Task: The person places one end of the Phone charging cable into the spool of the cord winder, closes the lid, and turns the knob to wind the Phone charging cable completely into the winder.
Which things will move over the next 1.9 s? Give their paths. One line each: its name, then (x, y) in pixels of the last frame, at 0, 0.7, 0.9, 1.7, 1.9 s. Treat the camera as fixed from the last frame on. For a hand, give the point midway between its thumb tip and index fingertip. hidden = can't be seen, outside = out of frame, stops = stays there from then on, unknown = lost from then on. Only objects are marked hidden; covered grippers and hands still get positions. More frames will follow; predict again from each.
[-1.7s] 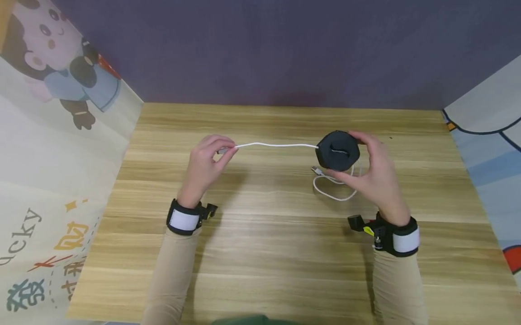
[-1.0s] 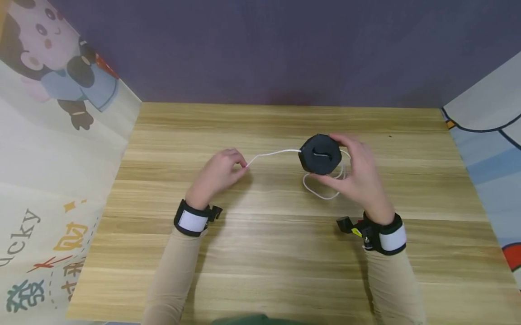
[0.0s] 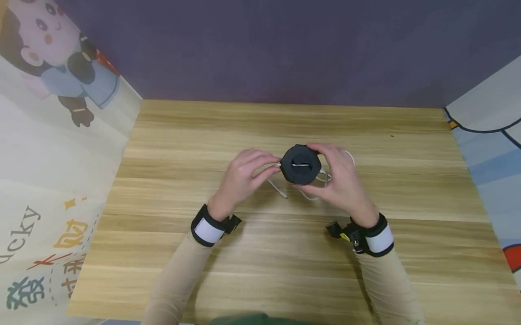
black hexagonal cord winder: (300, 165) (303, 164) (304, 163) (314, 158) (315, 158)
left hand: (282, 167) (278, 165) (277, 165) (267, 158) (265, 157)
right hand: (305, 166) (307, 165) (308, 165) (320, 161) (321, 160)

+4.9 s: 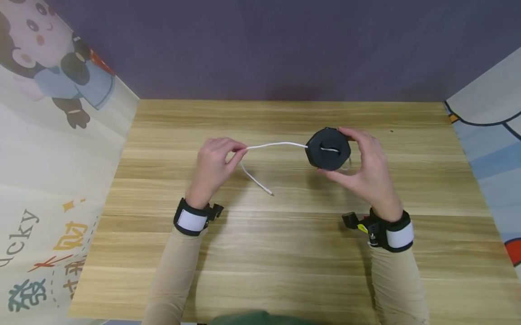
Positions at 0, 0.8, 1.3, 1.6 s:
black hexagonal cord winder: (328, 149) (311, 157) (302, 162) (301, 163)
white phone charging cable: (279, 143) (278, 154) (277, 162) (278, 163)
left hand: (247, 150) (262, 164) (277, 162) (277, 163)
right hand: (334, 153) (316, 159) (307, 163) (306, 165)

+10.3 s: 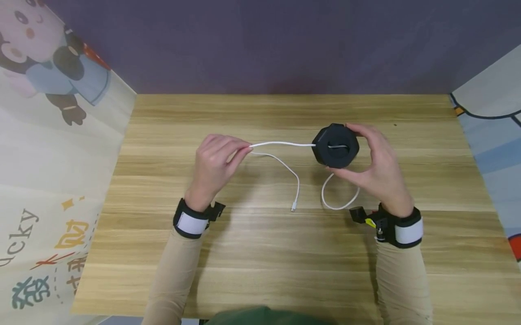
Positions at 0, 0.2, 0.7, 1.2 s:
black hexagonal cord winder: (335, 146) (335, 146) (326, 149) (317, 153)
right hand: (343, 149) (342, 149) (333, 151) (324, 155)

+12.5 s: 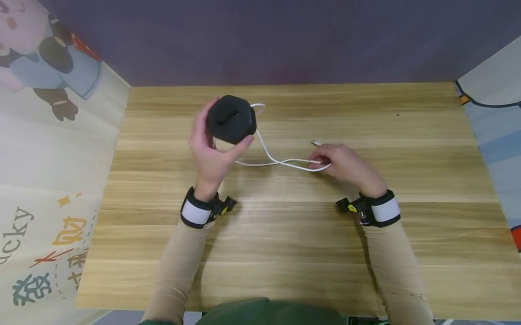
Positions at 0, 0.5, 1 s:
black hexagonal cord winder: hidden (250, 128) (270, 139)
white phone charging cable: hidden (279, 165) (294, 172)

